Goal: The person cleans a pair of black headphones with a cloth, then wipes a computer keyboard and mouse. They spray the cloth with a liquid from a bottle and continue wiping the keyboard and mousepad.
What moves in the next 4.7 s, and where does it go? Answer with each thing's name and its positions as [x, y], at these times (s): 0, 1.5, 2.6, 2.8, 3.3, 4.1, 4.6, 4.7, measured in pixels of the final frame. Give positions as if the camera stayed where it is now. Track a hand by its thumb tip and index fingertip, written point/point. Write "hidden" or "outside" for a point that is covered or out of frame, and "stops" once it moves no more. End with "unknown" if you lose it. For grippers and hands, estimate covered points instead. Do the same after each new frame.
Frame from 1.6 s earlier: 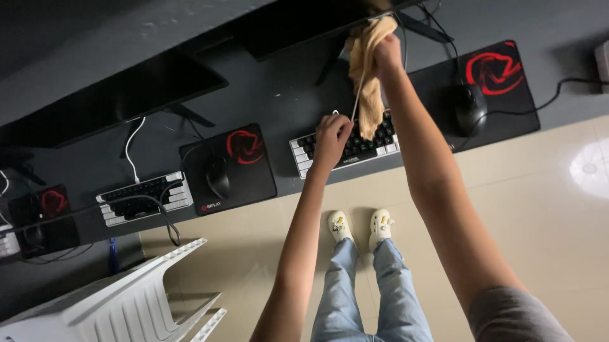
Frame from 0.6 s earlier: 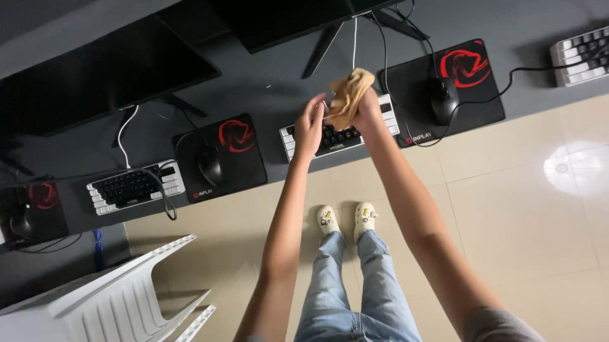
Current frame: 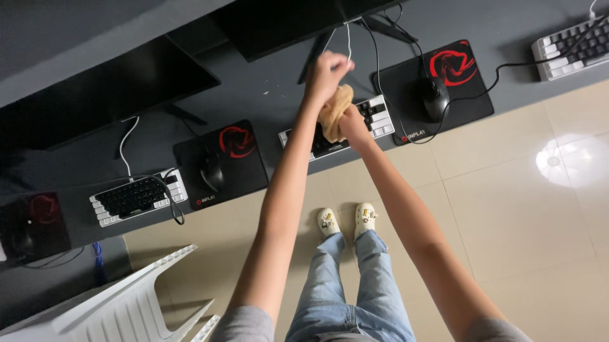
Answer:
tan cleaning cloth: [334, 111] [328, 106] [447, 143] [446, 113] [364, 77] [375, 85] [432, 149] [440, 152]
white keyboard cable: [348, 46] [316, 52] [347, 75] stops
black headphone cable: [462, 99] [462, 99] [419, 107] [415, 108] [506, 71] [430, 137] [527, 147] [551, 154]
left hand: [349, 63]/[348, 67] [308, 76]/[308, 75] [379, 80]/[365, 73] [376, 84]/[377, 79] [379, 99]/[376, 97] [363, 122]/[362, 114] [408, 140]/[412, 138] [420, 146]/[423, 144]
right hand: [331, 111]/[325, 106] [325, 104]/[331, 103] [470, 132]/[442, 132] [469, 104]/[442, 101] [363, 49]/[358, 58] [374, 67]/[365, 73] [434, 144]/[427, 151] [442, 153]/[439, 158]

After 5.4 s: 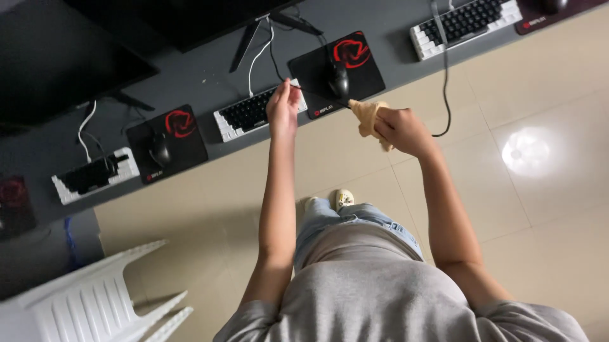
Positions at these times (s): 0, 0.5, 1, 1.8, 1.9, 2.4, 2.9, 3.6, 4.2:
tan cleaning cloth: [370, 118] [340, 125] [421, 120] [340, 142] [323, 132] [359, 117] [375, 111] [381, 90] [386, 48]
black headphone cable: [440, 134] [409, 138] [340, 115] [350, 112] [360, 106] [332, 116] [340, 112] [369, 41] [391, 108]
left hand: [287, 84]/[292, 83] [320, 103]/[328, 101] [284, 101]/[291, 102] [316, 122]/[323, 117] [314, 126]/[323, 120] [291, 122]/[300, 123] [293, 113]/[300, 115] [375, 109]/[374, 103] [391, 127]/[385, 115]
right hand: [374, 122]/[379, 127] [345, 132]/[354, 138] [452, 141]/[441, 106] [350, 141]/[339, 131] [336, 130]/[330, 123] [380, 104]/[372, 102] [392, 99]/[381, 99] [385, 92]/[380, 99] [400, 34]/[388, 42]

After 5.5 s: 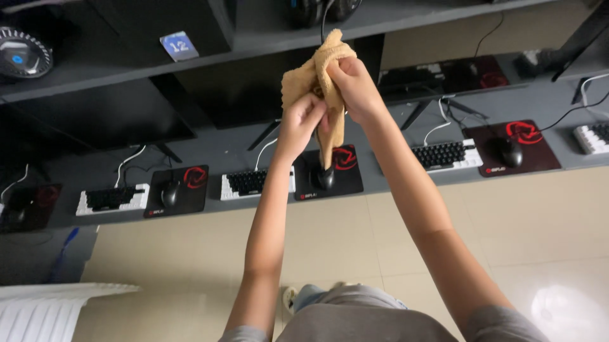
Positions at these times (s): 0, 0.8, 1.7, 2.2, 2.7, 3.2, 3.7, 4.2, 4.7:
tan cleaning cloth: [320, 84] [332, 68] [369, 135] [339, 190] [330, 203] [372, 193] [323, 164] [330, 186] [340, 164]
black headphones with microphone: [324, 10] outside [307, 67] [301, 137] [294, 157] [280, 157] [304, 147] [311, 155] [326, 188]
black headphone cable: [322, 176] [327, 148] [333, 219] [365, 145] [362, 173] [321, 200] [339, 223] [336, 227] [334, 233]
left hand: [323, 106]/[325, 114] outside [305, 105]/[293, 74] [316, 163]/[303, 142] [276, 156]/[287, 149] [263, 150]/[263, 147] [309, 158]/[317, 149] [301, 156]/[316, 156] [329, 177]/[332, 187]
right hand: [325, 62]/[315, 70] [342, 23]/[326, 30] [374, 126]/[366, 110] [331, 177]/[330, 163] [323, 195]/[318, 190] [380, 185]/[381, 174] [316, 178]/[318, 154] [327, 209]/[316, 193] [334, 167]/[330, 152]

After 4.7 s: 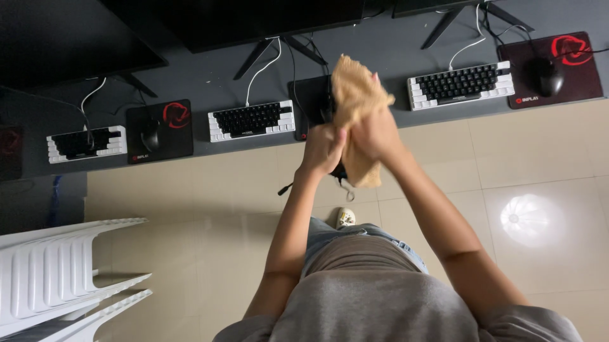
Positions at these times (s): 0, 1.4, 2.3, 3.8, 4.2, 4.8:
tan cleaning cloth: [358, 109] [383, 127] [353, 138] [407, 119] [403, 113] [347, 141]
black headphones with microphone: [335, 133] [337, 98] [373, 114] [363, 101] [344, 104] [340, 89]
black headphone cable: [348, 193] [350, 176] [347, 201] [348, 168] [352, 170] [329, 156]
left hand: [345, 129]/[345, 136] [316, 116]/[310, 103] [343, 142]/[331, 123] [323, 110]/[328, 105] [317, 118]/[340, 110] [303, 109]/[313, 101]
right hand: [349, 113]/[345, 92] [397, 107]/[369, 99] [336, 109]/[330, 107] [415, 99]/[392, 102] [423, 93]/[405, 112] [372, 135]/[347, 142]

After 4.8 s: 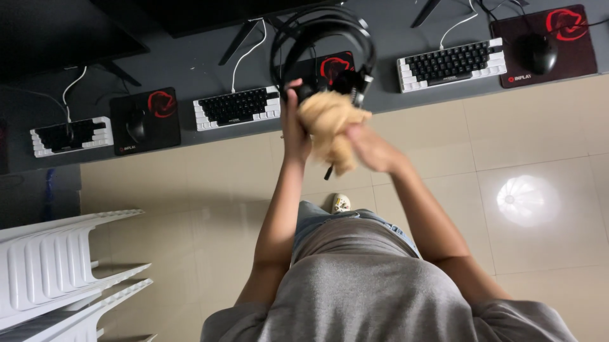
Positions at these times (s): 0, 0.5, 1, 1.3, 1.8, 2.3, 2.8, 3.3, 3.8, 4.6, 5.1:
tan cleaning cloth: [331, 125] [347, 113] [355, 95] [338, 98] [353, 95] [368, 106] [390, 72] [374, 95] [375, 98] [361, 112] [366, 124]
black headphones with microphone: [324, 71] [370, 64] [377, 76] [342, 62] [361, 63] [340, 72] [336, 105] [354, 110] [352, 121] [352, 124] [341, 132]
black headphone cable: [314, 142] [290, 129] [291, 130] [291, 131] [291, 132] [288, 134] [285, 136] [279, 134] [282, 131] [288, 131] [280, 127]
left hand: [286, 93]/[297, 84] [322, 101]/[320, 85] [323, 86]/[320, 67] [292, 66]/[296, 57] [313, 81]/[315, 67] [297, 85]/[305, 68] [338, 102]/[330, 93] [357, 124]/[343, 102] [359, 130]/[352, 117] [366, 137]/[354, 111] [352, 137]/[339, 123]
right hand: [356, 119]/[332, 127] [333, 80]/[327, 70] [336, 90]/[327, 88] [325, 127]/[330, 131] [348, 114]/[344, 105] [408, 88]/[382, 73] [363, 106]/[366, 79] [355, 114]/[356, 95] [364, 106]/[361, 94] [357, 117]/[362, 104] [348, 140]/[350, 120]

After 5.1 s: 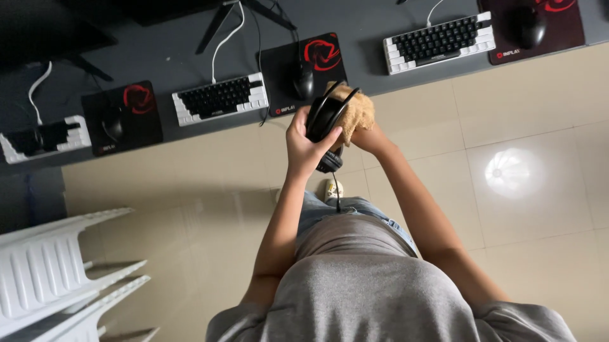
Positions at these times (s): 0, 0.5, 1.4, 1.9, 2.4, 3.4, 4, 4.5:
tan cleaning cloth: [354, 111] [360, 115] [323, 162] [321, 159] [325, 149] outside outside outside
black headphones with microphone: [327, 123] [298, 111] [273, 138] [286, 130] [278, 91] outside outside outside
black headphone cable: [263, 122] [254, 126] [235, 64] [277, 177] [272, 171] [273, 65] outside outside
left hand: [339, 128]/[325, 113] [296, 112]/[283, 98] [244, 135]/[244, 121] [264, 129]/[253, 113] [273, 150]/[233, 95] outside outside outside
right hand: [336, 129]/[337, 108] [384, 110]/[356, 91] [316, 157]/[309, 139] [314, 147]/[309, 136] [319, 137]/[320, 115] outside outside outside

